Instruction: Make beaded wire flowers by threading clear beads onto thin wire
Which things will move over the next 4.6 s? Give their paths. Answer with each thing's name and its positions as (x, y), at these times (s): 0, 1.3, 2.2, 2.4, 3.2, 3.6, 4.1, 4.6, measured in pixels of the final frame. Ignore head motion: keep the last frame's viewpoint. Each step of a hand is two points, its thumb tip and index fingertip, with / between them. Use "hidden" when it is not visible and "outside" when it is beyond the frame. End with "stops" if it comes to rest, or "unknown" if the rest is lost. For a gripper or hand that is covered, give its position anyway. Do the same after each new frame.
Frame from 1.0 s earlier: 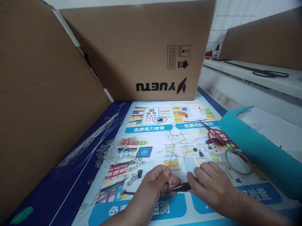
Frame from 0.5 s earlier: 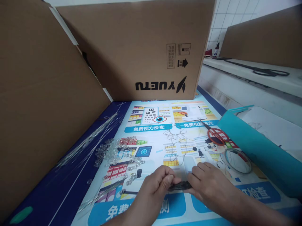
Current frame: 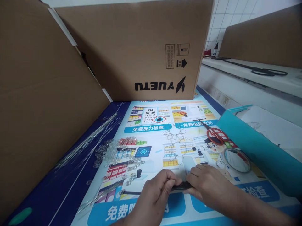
yellow-handled pliers: (185, 185) (188, 181) (182, 192) stops
small looped wire piece: (171, 185) (169, 183) (171, 185) (171, 185) (171, 186) (168, 189) (161, 177) (161, 177)
left hand: (175, 177)/(177, 186) (171, 175)/(170, 186) (174, 172)/(171, 186) (175, 172)/(170, 186) (176, 172)/(171, 187) (173, 173)/(170, 186) (168, 186)/(172, 189) (167, 186)/(170, 190)
right hand: (185, 192)/(192, 185) (187, 187)/(191, 183) (190, 190)/(183, 179) (191, 190)/(183, 179) (191, 190)/(182, 180) (185, 192)/(186, 183) (184, 201)/(189, 194) (183, 200)/(188, 191)

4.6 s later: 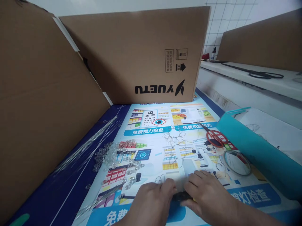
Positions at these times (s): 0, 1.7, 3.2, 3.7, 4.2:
yellow-handled pliers: (183, 196) (180, 197) (179, 188) (180, 185) (183, 189)
small looped wire piece: (161, 180) (160, 190) hidden hidden hidden
right hand: (183, 204)/(188, 194) (187, 193)/(180, 184) (181, 190)/(179, 180) (177, 187)/(179, 178) (183, 194)/(180, 180)

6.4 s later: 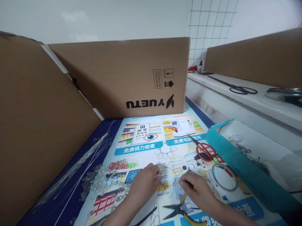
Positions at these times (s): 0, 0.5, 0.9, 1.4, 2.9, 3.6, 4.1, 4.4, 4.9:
wire strand with petal loops: (171, 180) (173, 176) (173, 177) (170, 177) (170, 174) stops
left hand: (158, 175)/(158, 175) (164, 168)/(165, 167) (164, 168)/(165, 169) (155, 169)/(155, 174) (155, 169)/(156, 170) (155, 172)/(158, 169) (158, 170)/(160, 172) (160, 169)/(161, 173) (165, 164)/(165, 169)
right hand: (183, 182)/(184, 187) (184, 177)/(185, 183) (184, 175)/(185, 181) (183, 170)/(184, 176) (171, 160)/(172, 165) (172, 156)/(173, 159) (173, 163)/(173, 166) (172, 159)/(173, 164) (171, 158)/(173, 163)

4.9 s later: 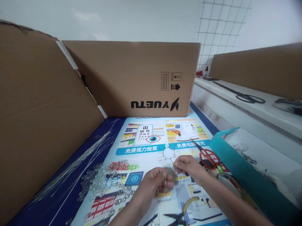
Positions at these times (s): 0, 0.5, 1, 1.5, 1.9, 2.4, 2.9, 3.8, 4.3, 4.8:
yellow-handled pliers: (180, 218) (180, 218) (180, 218) (180, 218) (180, 218) (180, 218) (180, 218) (181, 219) (187, 219) (192, 219)
wire strand with petal loops: (172, 179) (171, 182) (171, 185) (172, 184) (171, 186) (172, 186) (172, 186) (173, 191) stops
left hand: (169, 169)/(168, 174) (168, 173)/(168, 180) (170, 173)/(168, 180) (172, 174)/(168, 181) (172, 173)/(169, 181) (172, 173)/(169, 180) (172, 178)/(170, 183) stops
right hand: (175, 163)/(176, 168) (174, 163)/(175, 168) (174, 169)/(174, 175) (174, 172)/(173, 175) (173, 177)/(173, 177) (173, 175)/(173, 177) (172, 172)/(171, 175) (196, 212)/(188, 199) (196, 222)/(191, 208) (202, 223)/(198, 216)

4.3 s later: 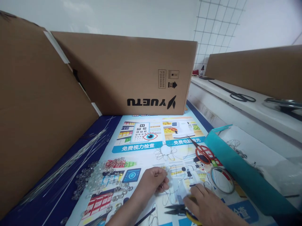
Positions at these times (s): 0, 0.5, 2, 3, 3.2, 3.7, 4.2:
yellow-handled pliers: (183, 210) (188, 210) (185, 170) stops
right hand: (192, 212)/(187, 200) (197, 213)/(193, 207) (191, 172)/(189, 169) (188, 173)/(186, 166) stops

